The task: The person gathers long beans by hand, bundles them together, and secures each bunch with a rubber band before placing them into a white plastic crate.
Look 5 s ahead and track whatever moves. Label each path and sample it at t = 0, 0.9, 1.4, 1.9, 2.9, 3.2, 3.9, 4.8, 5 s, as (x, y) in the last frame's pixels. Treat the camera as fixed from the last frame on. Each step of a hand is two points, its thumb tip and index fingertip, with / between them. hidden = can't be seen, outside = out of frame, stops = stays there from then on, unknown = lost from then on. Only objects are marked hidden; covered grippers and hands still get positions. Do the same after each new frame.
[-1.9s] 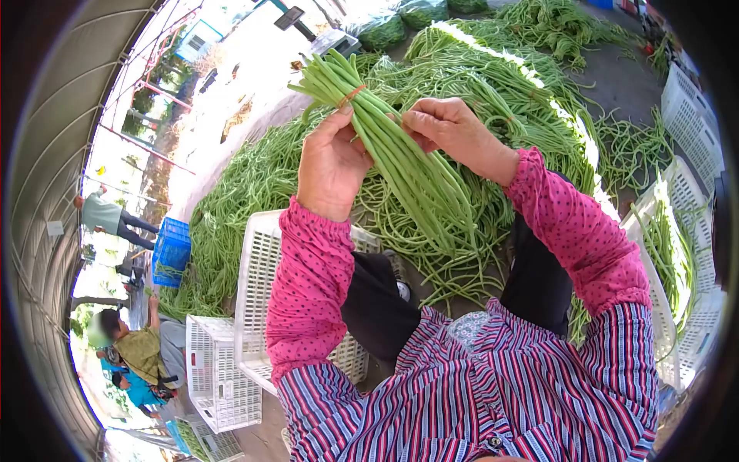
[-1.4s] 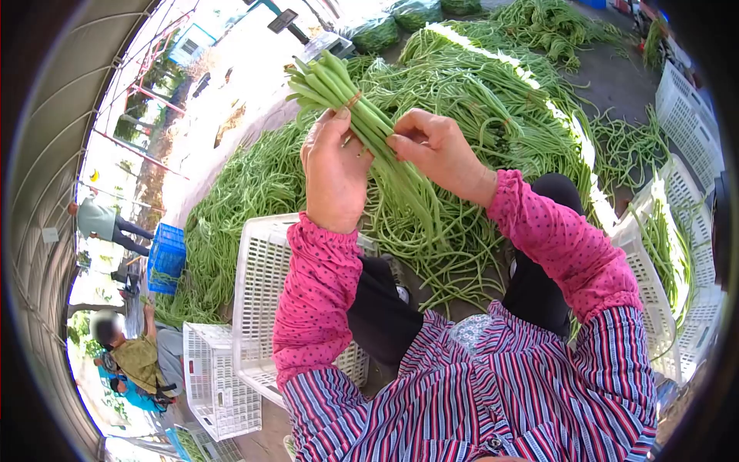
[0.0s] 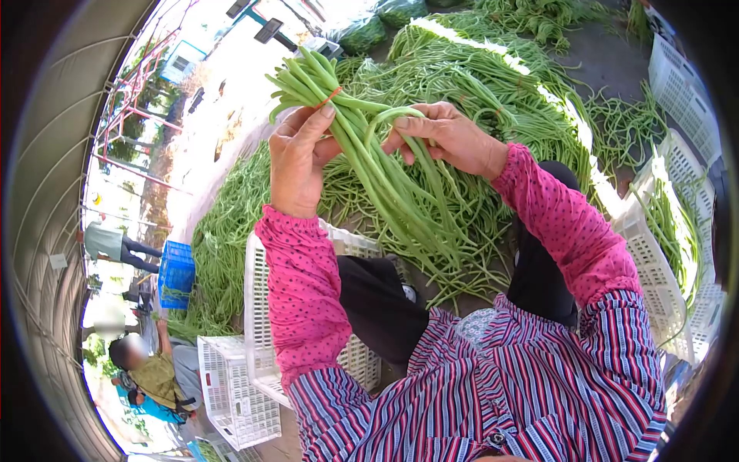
banded bundle of long beans: (369, 159) (365, 162) (364, 169) (386, 151) (367, 166) (376, 169) (332, 156) (331, 175) (331, 185)
handful of loose long beans: (413, 129) (437, 130) (508, 151) (417, 151) (405, 154) (452, 202) (450, 143) (398, 140) (389, 143)
left hand: (327, 109)/(332, 99) (328, 112)/(351, 117) (300, 122)/(314, 123) (339, 106)/(352, 106) (330, 124)/(341, 122) (315, 133)/(323, 134) (295, 119)/(298, 112) (318, 135)/(316, 132) (312, 139)/(311, 140)
right hand: (400, 121)/(395, 138) (409, 122)/(414, 144) (485, 98)/(482, 113) (402, 147)/(404, 145) (382, 168)/(383, 181) (441, 208)/(439, 223) (423, 158)/(424, 159) (375, 146)/(378, 163) (368, 149)/(369, 164)

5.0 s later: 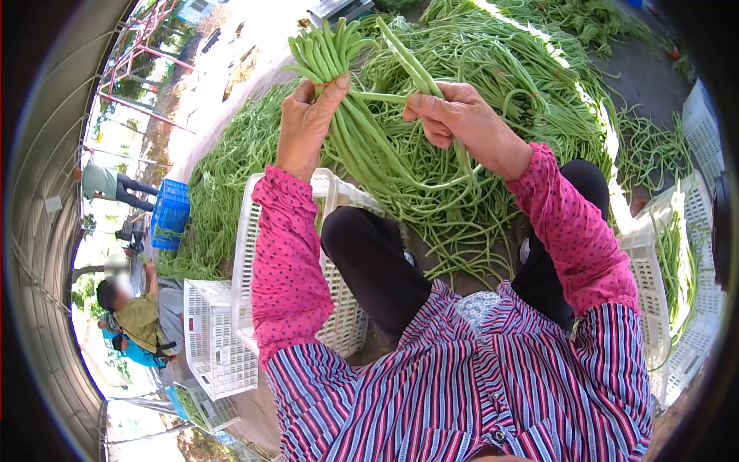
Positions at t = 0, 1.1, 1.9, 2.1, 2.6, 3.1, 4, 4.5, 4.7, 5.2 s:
banded bundle of long beans: (358, 133) (285, 212) (299, 228) (314, 206) (321, 193) (361, 160) (401, 156) (376, 144) (372, 128) (364, 123)
handful of loose long beans: (436, 97) (350, 150) (405, 163) (406, 134) (425, 143) (405, 148) (486, 182) (548, 189) (508, 140) (437, 115)
left hand: (345, 77)/(341, 79) (268, 188)/(282, 187) (267, 213)/(272, 209) (282, 192)/(283, 190) (294, 179)/(293, 173) (326, 115)/(330, 116) (375, 102)/(385, 101) (304, 100)/(321, 93) (332, 88)/(344, 73) (343, 78)/(332, 71)
right hand: (411, 99)/(408, 116) (323, 171)/(337, 180) (411, 181)/(404, 179) (405, 174)/(394, 165) (389, 162)/(392, 163) (376, 160)/(380, 155) (463, 185)/(460, 199) (530, 197)/(526, 213) (487, 146)/(481, 150) (403, 127)/(400, 123)

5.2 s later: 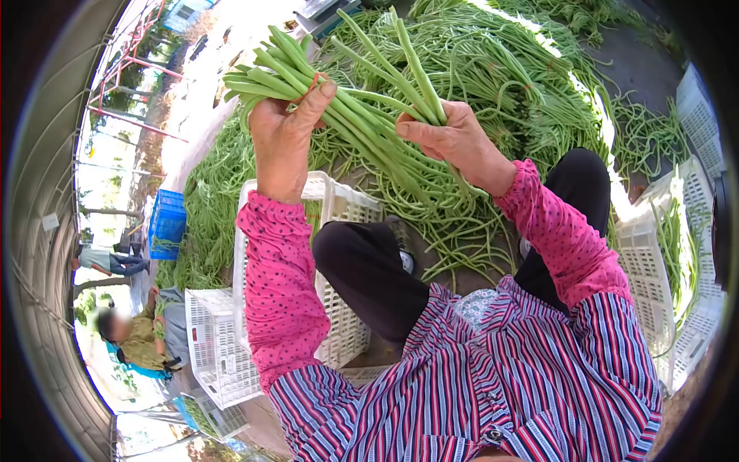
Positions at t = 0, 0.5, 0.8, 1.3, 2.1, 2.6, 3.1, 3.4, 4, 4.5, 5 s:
banded bundle of long beans: (356, 127) (340, 144) (343, 146) (318, 158) (342, 125) (364, 123) (454, 111) (465, 99) (468, 109) (458, 119) (394, 108)
handful of loose long beans: (430, 113) (428, 113) (415, 114) (562, 121) (671, 241) hidden hidden hidden hidden hidden hidden
left hand: (332, 82)/(321, 75) (331, 90)/(309, 97) (300, 82)/(308, 89) (234, 119)/(240, 124) (253, 92)/(259, 91) (277, 36)/(301, 38) (349, 98)/(347, 94) (444, 180)/(430, 159) (443, 172)/(440, 181) (450, 146)/(415, 106) (418, 146)/(413, 137)
right hand: (397, 129)/(393, 124) (400, 126)/(400, 136) (389, 124)/(394, 140) (545, 88)/(542, 105) (690, 254)/(694, 256) (436, 112)/(427, 57) (395, 36)/(397, 43) (406, 18)/(409, 19) (428, 24)/(430, 30) (397, 65)/(395, 65) (451, 69)/(441, 18)

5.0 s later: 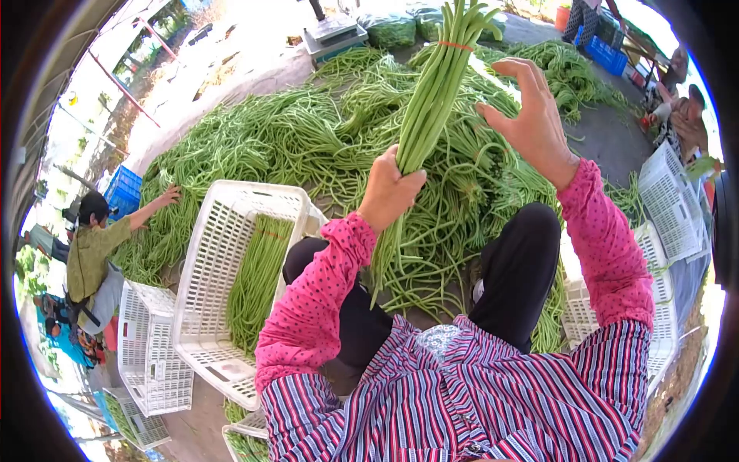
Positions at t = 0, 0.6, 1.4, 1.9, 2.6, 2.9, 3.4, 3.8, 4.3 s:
banded bundle of long beans: (423, 127) (344, 78) (231, 276) (258, 261) (279, 229) (279, 229) hidden hidden hidden
banded bundle of long beans: hidden hidden hidden hidden hidden (462, 108) (484, 115) (490, 60) (461, 178)
left hand: (424, 171)/(421, 162) (221, 177)/(211, 150) (261, 330)/(255, 318) (295, 330)/(294, 321) (293, 338)/(292, 336) (260, 277)/(263, 279) (299, 263)/(292, 258) (298, 266)/(288, 261) (436, 151)/(437, 122)
right hand: (480, 108)/(486, 65) (352, 60)/(352, 43) (279, 230)/(275, 233) (317, 228)/(317, 227) (281, 231)/(281, 227) (439, 125)/(444, 118) (509, 139)/(516, 134) (520, 56)/(510, 48) (462, 131)/(451, 135)

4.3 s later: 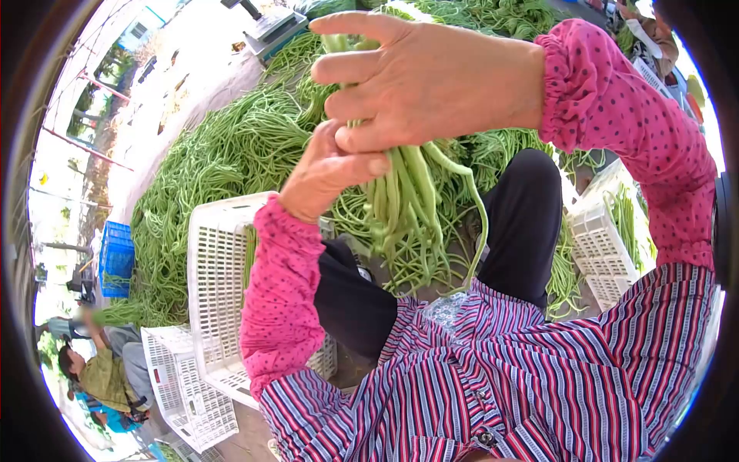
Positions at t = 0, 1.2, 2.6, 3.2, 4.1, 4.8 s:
banded bundle of long beans: (402, 173) (324, 128) (339, 132) (330, 124) (340, 125) (322, 145)
handful of loose long beans: hidden (372, 108) (366, 124) (394, 101) (379, 115) (409, 98)
left hand: (373, 147)/(374, 108) (291, 101)/(306, 97) (304, 102)/(319, 104) (271, 107)/(288, 97) (308, 101)/(326, 98) (250, 121)/(262, 119)
right hand: (397, 115)/(385, 124) (358, 121)/(370, 122) (355, 129)/(354, 136) (385, 103)/(384, 111) (375, 126)/(372, 129) (398, 103)/(396, 115)

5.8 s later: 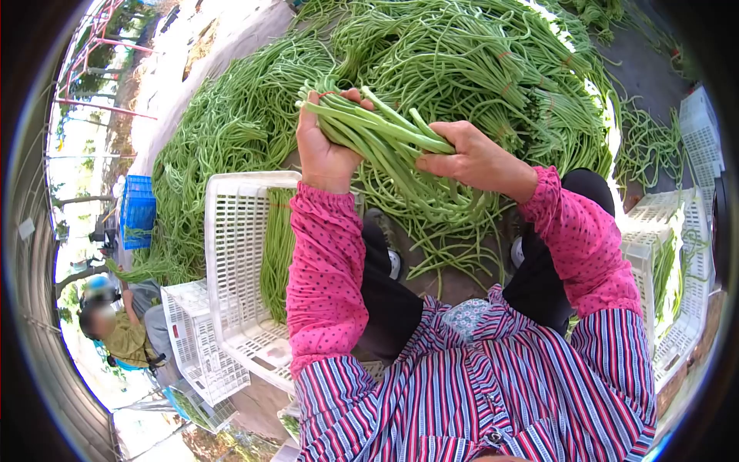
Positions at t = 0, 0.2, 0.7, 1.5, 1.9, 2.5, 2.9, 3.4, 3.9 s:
banded bundle of long beans: (379, 141) (389, 146) (342, 142) (343, 135) (340, 130) (347, 135) (356, 138) (331, 137) (381, 95)
handful of loose long beans: (433, 143) (445, 148) (532, 116) (449, 108) (428, 121) (425, 128) (422, 138) (501, 114) (454, 111)
left hand: (311, 93)/(332, 95) (319, 95)/(339, 98) (256, 114)/(271, 110) (260, 104)/(288, 84) (262, 106)/(284, 89) (289, 95)/(319, 89) (294, 94)/(320, 90) (254, 113)/(268, 109) (354, 61)/(346, 45)
right hand: (419, 165)/(417, 154) (435, 169)/(434, 163) (524, 133)/(511, 133) (424, 115)/(424, 120) (406, 140)/(402, 134) (403, 146)/(403, 153) (405, 161)/(412, 170) (490, 118)/(490, 137) (430, 120)/(417, 116)

